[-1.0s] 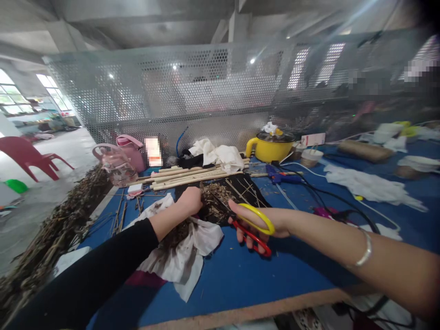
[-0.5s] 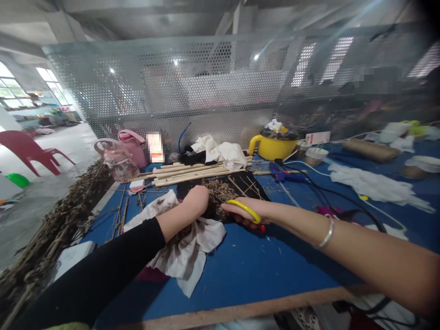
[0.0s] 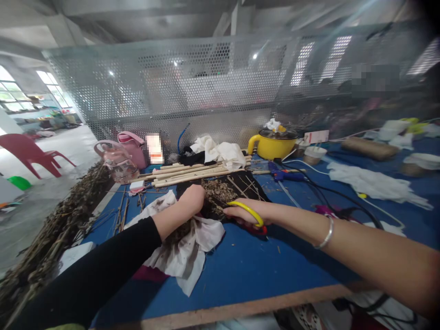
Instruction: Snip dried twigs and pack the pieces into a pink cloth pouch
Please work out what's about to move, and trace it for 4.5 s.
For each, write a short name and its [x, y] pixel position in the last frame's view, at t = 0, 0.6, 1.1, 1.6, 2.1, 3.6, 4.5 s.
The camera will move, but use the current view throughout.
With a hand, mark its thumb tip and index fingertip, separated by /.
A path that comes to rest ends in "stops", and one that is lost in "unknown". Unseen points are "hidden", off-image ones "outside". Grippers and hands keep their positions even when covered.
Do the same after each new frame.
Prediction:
red and yellow scissors: [242, 214] [255, 218] [249, 214] [239, 209] [255, 208] [276, 222] [276, 222]
loose pile of dried twig clippings: [219, 196] [219, 196] [219, 196] [219, 196] [219, 196] [204, 194] [198, 198]
thin dried twig: hidden [216, 178] [217, 188] [218, 195] [209, 184] hidden hidden
left hand: [199, 201]/[201, 200] [212, 177]/[203, 181] [212, 188]/[211, 188] [214, 198]/[214, 195] [208, 191]/[205, 182] [196, 284]/[202, 270] [198, 282]/[202, 268]
right hand: [222, 210]/[232, 219] [244, 193]/[240, 220] [241, 189]/[234, 217] [225, 190]/[227, 211] [243, 189]/[242, 211] [215, 206]/[217, 177] [197, 216]/[188, 195]

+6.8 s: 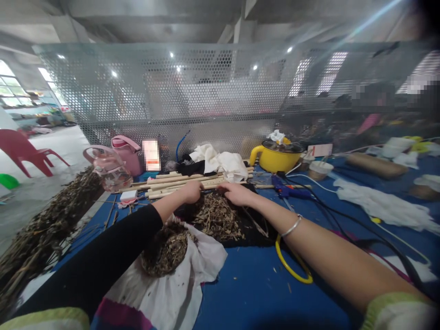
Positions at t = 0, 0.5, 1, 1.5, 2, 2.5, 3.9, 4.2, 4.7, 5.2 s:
left hand: [196, 196]/[202, 195] [206, 209]/[205, 200] [209, 209]/[212, 210] [207, 210]/[214, 202] [205, 241]/[201, 224] [205, 227]/[204, 214] [195, 211]/[204, 202] [185, 213]/[191, 209] [184, 208]/[192, 206] [178, 185]/[185, 181]
right hand: [227, 194]/[215, 191] [220, 211]/[213, 187] [228, 213]/[219, 209] [229, 221]/[221, 207] [225, 244]/[228, 219] [221, 228]/[221, 211] [216, 211]/[214, 192] [200, 224]/[196, 208] [215, 235]/[209, 211] [218, 218]/[212, 214]

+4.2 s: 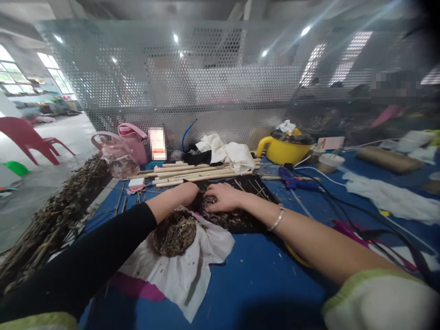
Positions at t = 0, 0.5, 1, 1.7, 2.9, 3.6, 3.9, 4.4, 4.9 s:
loose pile of dried twig clippings: [217, 207] [217, 208] [216, 204] [158, 224] [221, 210] [214, 202] [217, 207] [220, 205] [216, 206]
left hand: [193, 201]/[198, 197] [191, 196]/[198, 195] [187, 174]/[193, 170] [131, 222]/[135, 203] [161, 224]/[164, 207] [160, 224]/[165, 212] stops
right hand: [207, 212]/[203, 197] [222, 222]/[216, 200] [225, 207]/[219, 202] [153, 226]/[147, 221] [164, 241]/[162, 192] [213, 214]/[216, 194] [205, 200]/[199, 189] [231, 194]/[221, 189] [208, 217]/[199, 203]

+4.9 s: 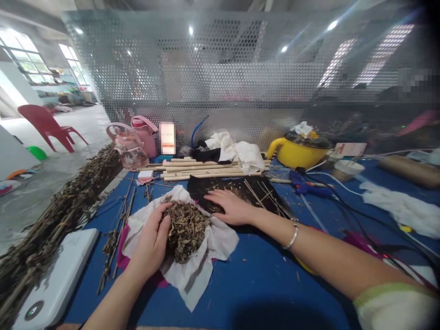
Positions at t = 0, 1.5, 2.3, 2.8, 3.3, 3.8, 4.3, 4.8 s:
loose pile of dried twig clippings: [223, 204] [231, 210] [225, 203] [228, 203] [228, 207] [228, 207] [231, 202] [228, 205]
left hand: [169, 217]/[172, 205] [169, 218]/[172, 206] [169, 219]/[172, 205] [159, 214]/[166, 205] [153, 211]/[161, 203] [157, 210]/[164, 204] [160, 211]/[165, 204] [160, 211]/[165, 205]
right hand: [214, 213]/[206, 199] [208, 198]/[204, 191] [218, 210]/[219, 199] [230, 187]/[232, 192] [160, 216]/[162, 219] [159, 214]/[158, 200] [235, 185]/[231, 184] [231, 191]/[223, 187]

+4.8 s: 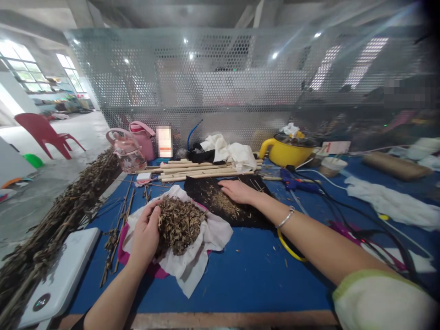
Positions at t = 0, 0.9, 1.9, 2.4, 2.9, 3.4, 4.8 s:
right hand: [225, 188]/[218, 185] [228, 213]/[225, 204] [242, 194]/[229, 190] [257, 208]/[240, 200] [255, 207]/[239, 203] [250, 213]/[246, 214] [251, 214]/[244, 213]

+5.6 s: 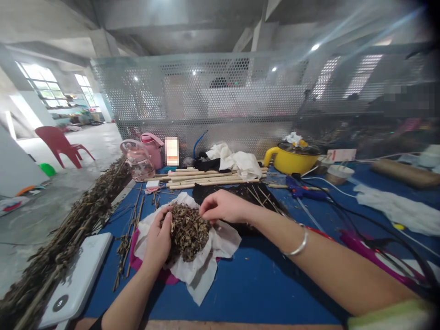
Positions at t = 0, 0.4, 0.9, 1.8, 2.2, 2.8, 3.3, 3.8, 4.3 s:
white and pink cloth pouch: [188, 243] [188, 243] [188, 243] [188, 243] [188, 243] [184, 245] [179, 243] [188, 251] hidden
left hand: [171, 213]/[174, 208] [171, 214]/[174, 208] [173, 215]/[175, 209] [170, 215]/[176, 209] [173, 217]/[173, 204] [176, 220]/[180, 210] [171, 218]/[178, 206] [208, 236]/[208, 213] [195, 228]/[201, 223]
right hand: [207, 218]/[203, 217] [210, 207]/[204, 208] [247, 226]/[242, 218] [189, 217]/[187, 214] [210, 229]/[218, 225] [210, 227]/[211, 230] [197, 225]/[195, 226] [205, 237]/[203, 240] unknown

